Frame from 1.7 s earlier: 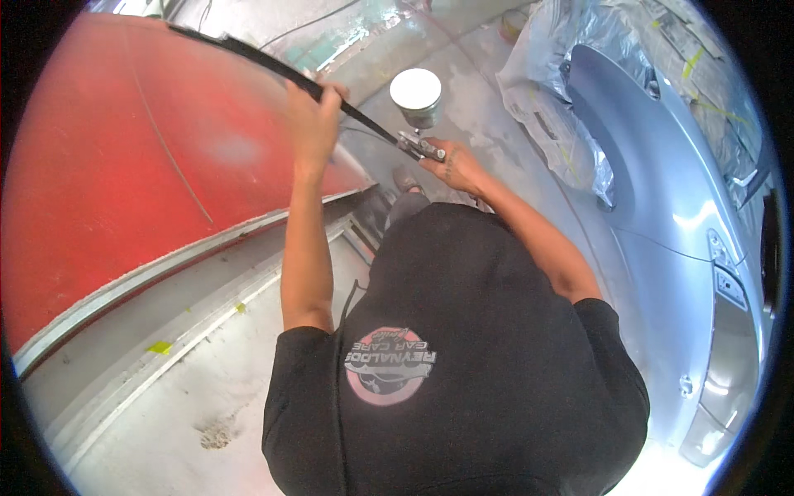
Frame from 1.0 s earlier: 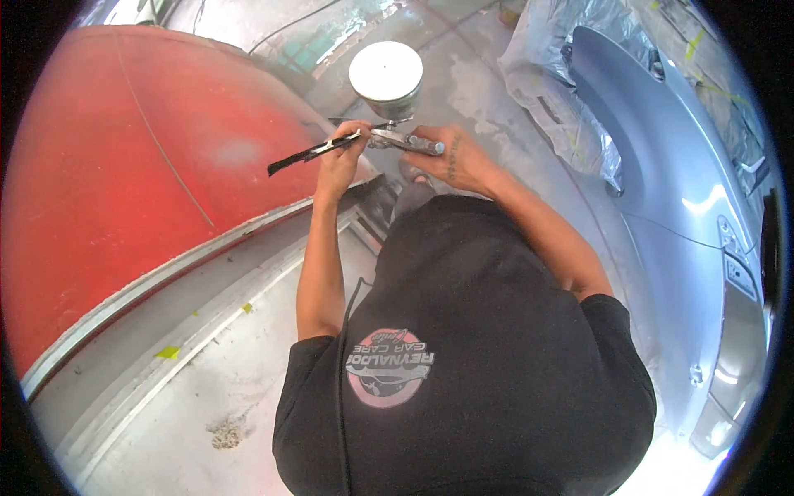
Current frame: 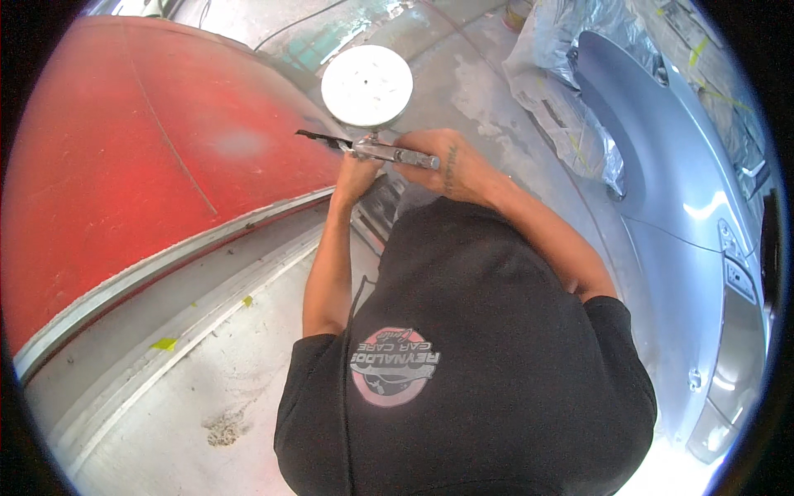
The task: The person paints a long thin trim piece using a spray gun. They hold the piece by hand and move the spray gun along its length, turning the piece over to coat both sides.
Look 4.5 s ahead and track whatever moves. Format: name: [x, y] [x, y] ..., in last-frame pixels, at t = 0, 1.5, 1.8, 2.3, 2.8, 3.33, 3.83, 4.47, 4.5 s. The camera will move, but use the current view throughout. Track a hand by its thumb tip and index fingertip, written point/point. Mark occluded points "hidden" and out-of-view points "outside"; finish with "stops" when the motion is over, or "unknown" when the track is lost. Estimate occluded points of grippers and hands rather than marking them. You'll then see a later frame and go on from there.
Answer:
metal spray gun with white-lidded cup: [375, 131] [385, 121] [393, 118] [393, 121] [393, 112] [387, 105] [402, 103] [416, 106] [416, 106]
long black trim strip with white clips: [349, 145] [354, 131] [356, 129] [338, 128] [325, 117] [322, 97] [307, 70] [298, 44] [296, 42]
left hand: [380, 158]/[383, 147] [379, 150]/[379, 128] [375, 143]/[374, 129] [355, 138]/[350, 126] [324, 97]/[334, 119] [317, 73]/[332, 101] [274, 34]/[305, 67] outside outside
right hand: [405, 166]/[400, 148] [409, 156]/[411, 143] [415, 153]/[418, 143] [418, 155]/[419, 142] [415, 149]/[413, 135] [410, 140]/[410, 126] [422, 134]/[423, 122] [432, 138]/[434, 128] [432, 139]/[434, 128]

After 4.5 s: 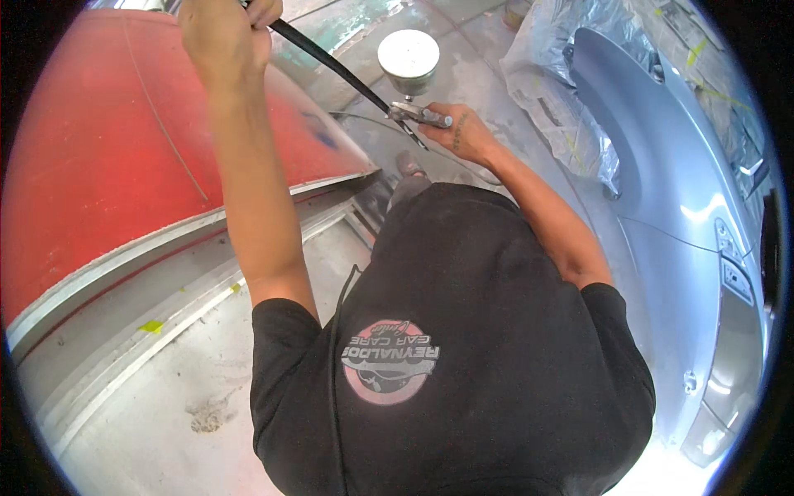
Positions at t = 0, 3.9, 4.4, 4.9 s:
metal spray gun with white-lidded cup: [408, 98] [418, 153] [420, 154] [441, 129]
right hand: [423, 130]/[426, 120] [433, 176]/[432, 167] [433, 181]/[432, 170] [446, 156]/[443, 143]

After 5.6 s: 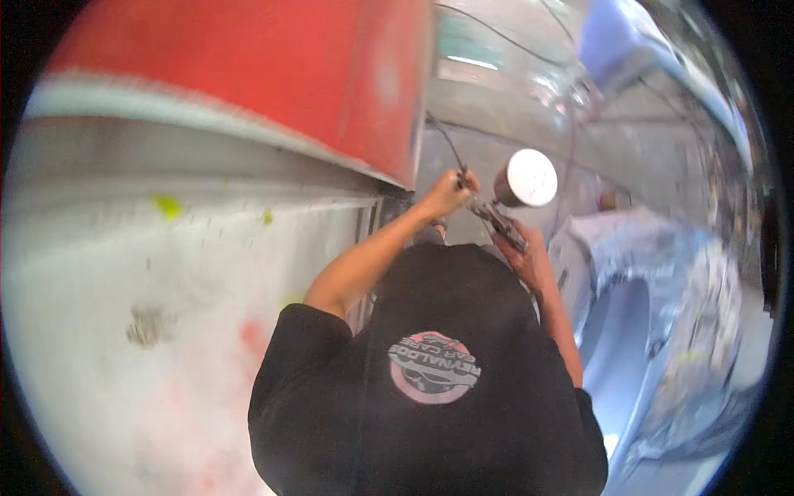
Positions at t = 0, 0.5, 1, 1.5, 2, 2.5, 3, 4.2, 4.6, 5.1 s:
metal spray gun with white-lidded cup: [500, 205] [485, 228] [486, 228] [485, 217] [475, 205] [479, 219] [480, 192] [508, 169] [521, 176] [514, 193]
long black trim strip with white clips: [460, 171] [419, 276] outside outside [478, 476] [477, 471] [425, 460] [390, 432] [392, 432] [396, 428]
left hand: [466, 189]/[474, 188] [425, 265]/[425, 262] outside outside outside outside [420, 462]/[412, 462] [381, 443]/[382, 448] [379, 445]/[382, 447] [474, 380]/[477, 380]
right hand: [498, 239]/[501, 221] [501, 256]/[496, 244] [513, 242]/[508, 237] [516, 223]/[501, 220] [502, 203]/[499, 200] [508, 214]/[502, 210] [512, 192]/[494, 186] [535, 182]/[516, 168] [548, 186]/[529, 176] [534, 204]/[521, 190]

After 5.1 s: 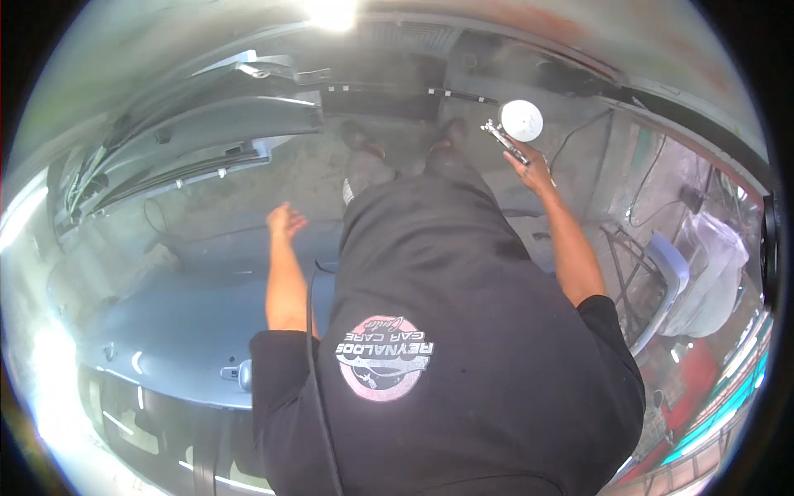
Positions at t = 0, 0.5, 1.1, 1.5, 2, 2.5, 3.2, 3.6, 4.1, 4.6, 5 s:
metal spray gun with white-lidded cup: [506, 133] [491, 162] [461, 184] [470, 174] [538, 179] [634, 194] [687, 189] [698, 189] [704, 183] [709, 179] [714, 179]
long thin black trim strip: [397, 87] [397, 87] [434, 87] [443, 80] [538, 94] [662, 153] [688, 176] [692, 171] [696, 171] [702, 168] [709, 170]
left hand: [285, 202]/[285, 206] [406, 113]/[402, 114] [424, 94]/[423, 89] [423, 87]/[428, 80] [505, 93]/[512, 82] [648, 138]/[642, 129] [675, 161]/[674, 157] [673, 156]/[676, 154] [680, 157]/[681, 153] [684, 154]/[686, 151] [691, 151]/[691, 152]
right hand: [506, 154]/[510, 139] [490, 179]/[494, 172] [461, 192]/[469, 180] [465, 183]/[475, 171] [537, 189]/[537, 181] [621, 202]/[627, 196] [677, 199]/[679, 195] [690, 197]/[689, 192] [695, 195]/[696, 190] [702, 188]/[703, 184] [707, 185]/[706, 183]

